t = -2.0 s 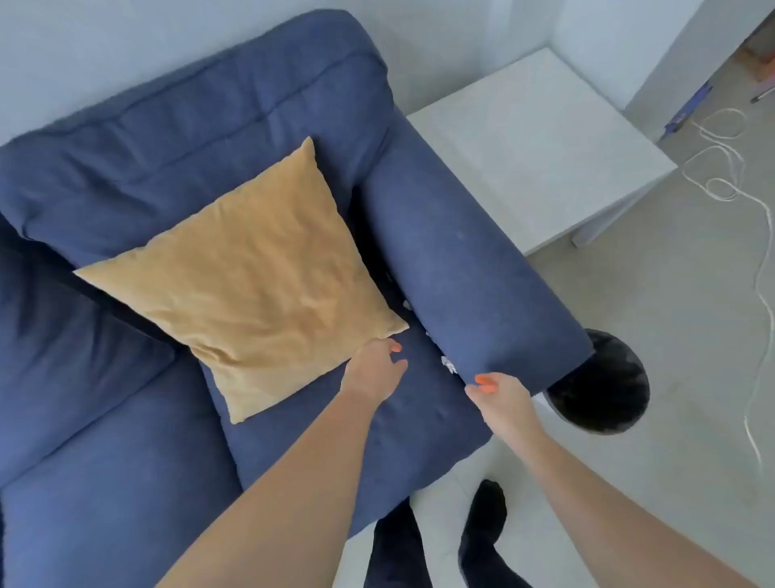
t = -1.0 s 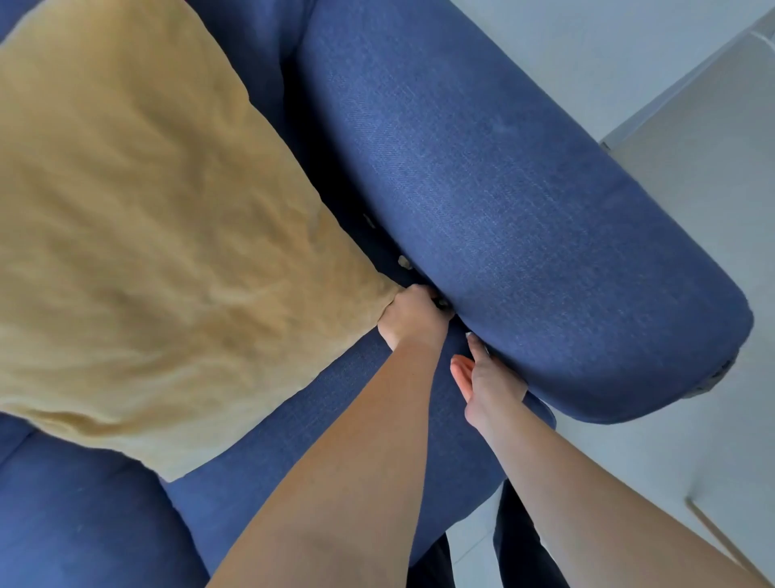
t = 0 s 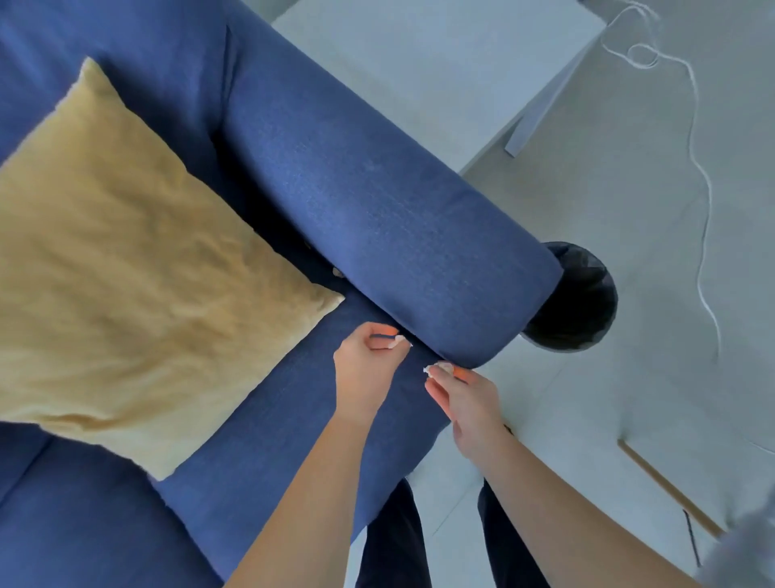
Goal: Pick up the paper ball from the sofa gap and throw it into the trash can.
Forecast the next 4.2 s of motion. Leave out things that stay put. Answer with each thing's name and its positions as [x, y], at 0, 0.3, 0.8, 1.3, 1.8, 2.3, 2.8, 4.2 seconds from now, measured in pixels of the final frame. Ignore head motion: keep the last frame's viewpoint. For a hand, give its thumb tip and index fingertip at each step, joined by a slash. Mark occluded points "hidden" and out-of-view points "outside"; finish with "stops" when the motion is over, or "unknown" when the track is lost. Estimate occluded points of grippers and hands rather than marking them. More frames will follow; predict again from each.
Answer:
crumpled white paper ball: [434, 367] [527, 377] [570, 333] [525, 323] stops
crumpled white paper ball: [398, 341] [489, 356] [559, 324] [531, 306] [531, 306] hidden hidden hidden
left hand: [403, 341]/[398, 335] [519, 357]/[522, 350] [589, 315]/[600, 311] [573, 303]/[564, 292] [580, 316]/[577, 311] [388, 321]/[395, 333] [298, 267]/[296, 255] [298, 248]/[299, 249]
right hand: [430, 372]/[432, 370] [546, 375]/[549, 376] [626, 316]/[631, 315] [608, 307]/[616, 302] [616, 296]/[619, 286] [493, 274]/[495, 258] [329, 299]/[332, 299] [320, 270]/[323, 274]

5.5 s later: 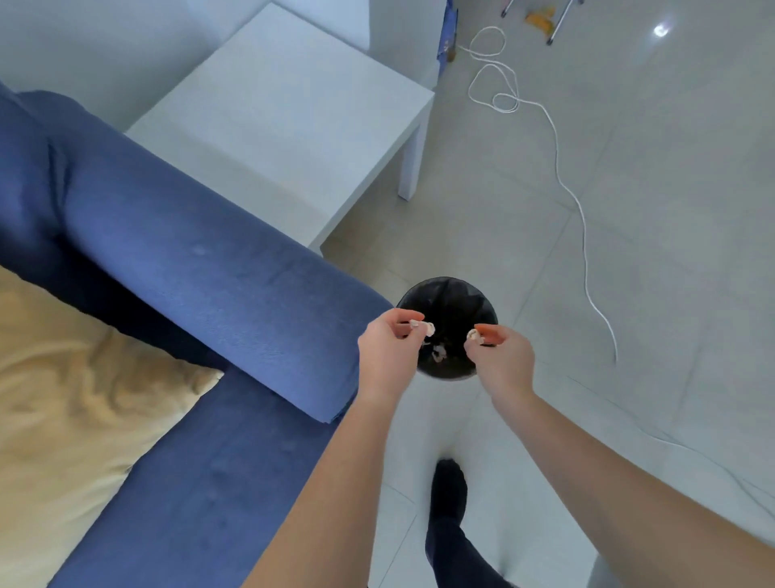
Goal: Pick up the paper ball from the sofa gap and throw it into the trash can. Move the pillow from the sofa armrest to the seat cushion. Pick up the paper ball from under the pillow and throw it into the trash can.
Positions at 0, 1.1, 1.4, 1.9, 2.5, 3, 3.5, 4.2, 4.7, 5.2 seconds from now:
yellow pillow: [73, 406] [73, 406] [73, 406] [73, 406] [46, 381] [109, 468] [167, 501] [156, 507] stops
crumpled white paper ball: [473, 336] [445, 332] stops
left hand: [426, 326]/[425, 319] [405, 308]/[406, 310] [260, 337]/[268, 328] outside outside outside outside outside outside outside
right hand: [472, 337]/[473, 329] [443, 299]/[440, 279] [325, 313]/[329, 286] [53, 426]/[105, 360] outside/[31, 353] outside/[22, 452] [65, 493]/[115, 460] [23, 442]/[44, 400] outside/[25, 416] [4, 439]/[23, 423]

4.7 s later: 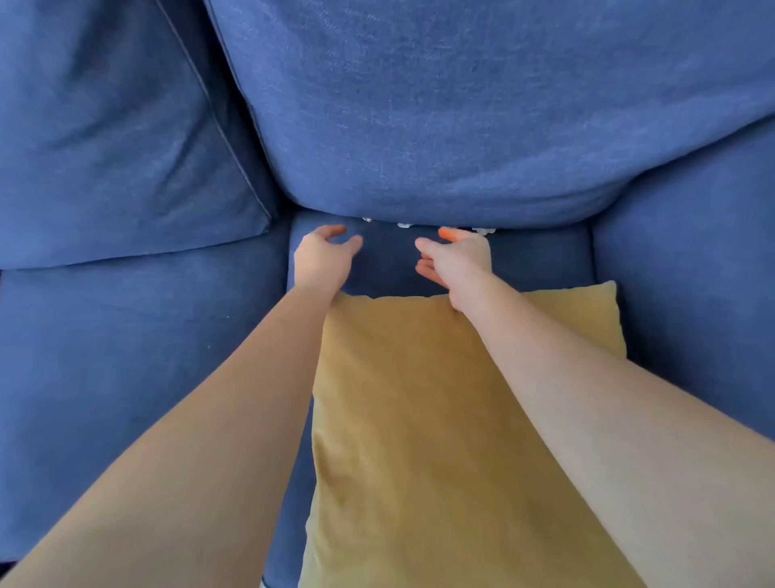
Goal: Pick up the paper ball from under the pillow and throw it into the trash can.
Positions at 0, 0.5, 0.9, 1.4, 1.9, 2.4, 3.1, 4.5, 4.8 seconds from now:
crumpled white paper ball: [366, 219] [363, 221] [362, 222] [475, 251] outside outside hidden hidden hidden
crumpled white paper ball: [404, 225] [405, 226] [406, 227] [548, 262] outside outside outside hidden hidden
left hand: [356, 237]/[343, 227] [372, 211]/[365, 222] [371, 213]/[366, 229] [488, 242]/[469, 243] outside outside outside [447, 233]/[434, 229] [458, 217]/[443, 235]
right hand: [418, 245]/[441, 233] [397, 224]/[412, 224] [400, 230]/[404, 233] [538, 266]/[548, 262] outside outside outside [514, 244]/[526, 245] [478, 236]/[488, 230]

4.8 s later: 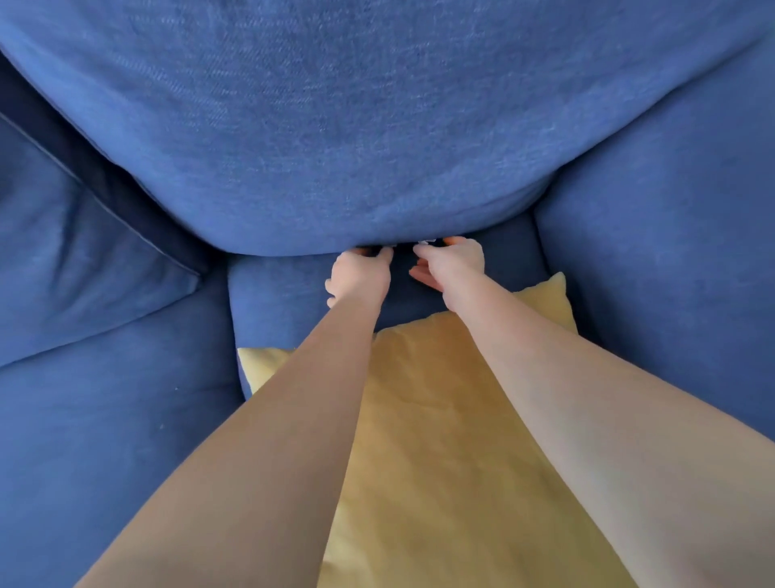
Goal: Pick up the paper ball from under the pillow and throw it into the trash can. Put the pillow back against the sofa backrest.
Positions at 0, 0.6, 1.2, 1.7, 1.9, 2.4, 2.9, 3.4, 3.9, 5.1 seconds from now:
yellow pillow: [436, 461] [436, 461] [436, 461] [436, 461] [436, 461] [436, 461] [436, 461] [436, 461] [436, 461] [481, 383]
crumpled white paper ball: [390, 247] [389, 249] [548, 257] outside outside outside hidden hidden hidden hidden
crumpled white paper ball: [426, 244] [495, 249] [607, 256] outside outside outside outside hidden hidden hidden
left hand: [390, 239]/[382, 256] [392, 240]/[386, 254] [563, 253]/[546, 243] outside outside outside outside outside [474, 453]/[431, 411] [344, 483]/[260, 429]
right hand: [416, 253]/[424, 246] [415, 247]/[422, 245] [613, 269]/[617, 251] outside outside outside outside outside [660, 432]/[671, 384] [713, 382]/[753, 294]

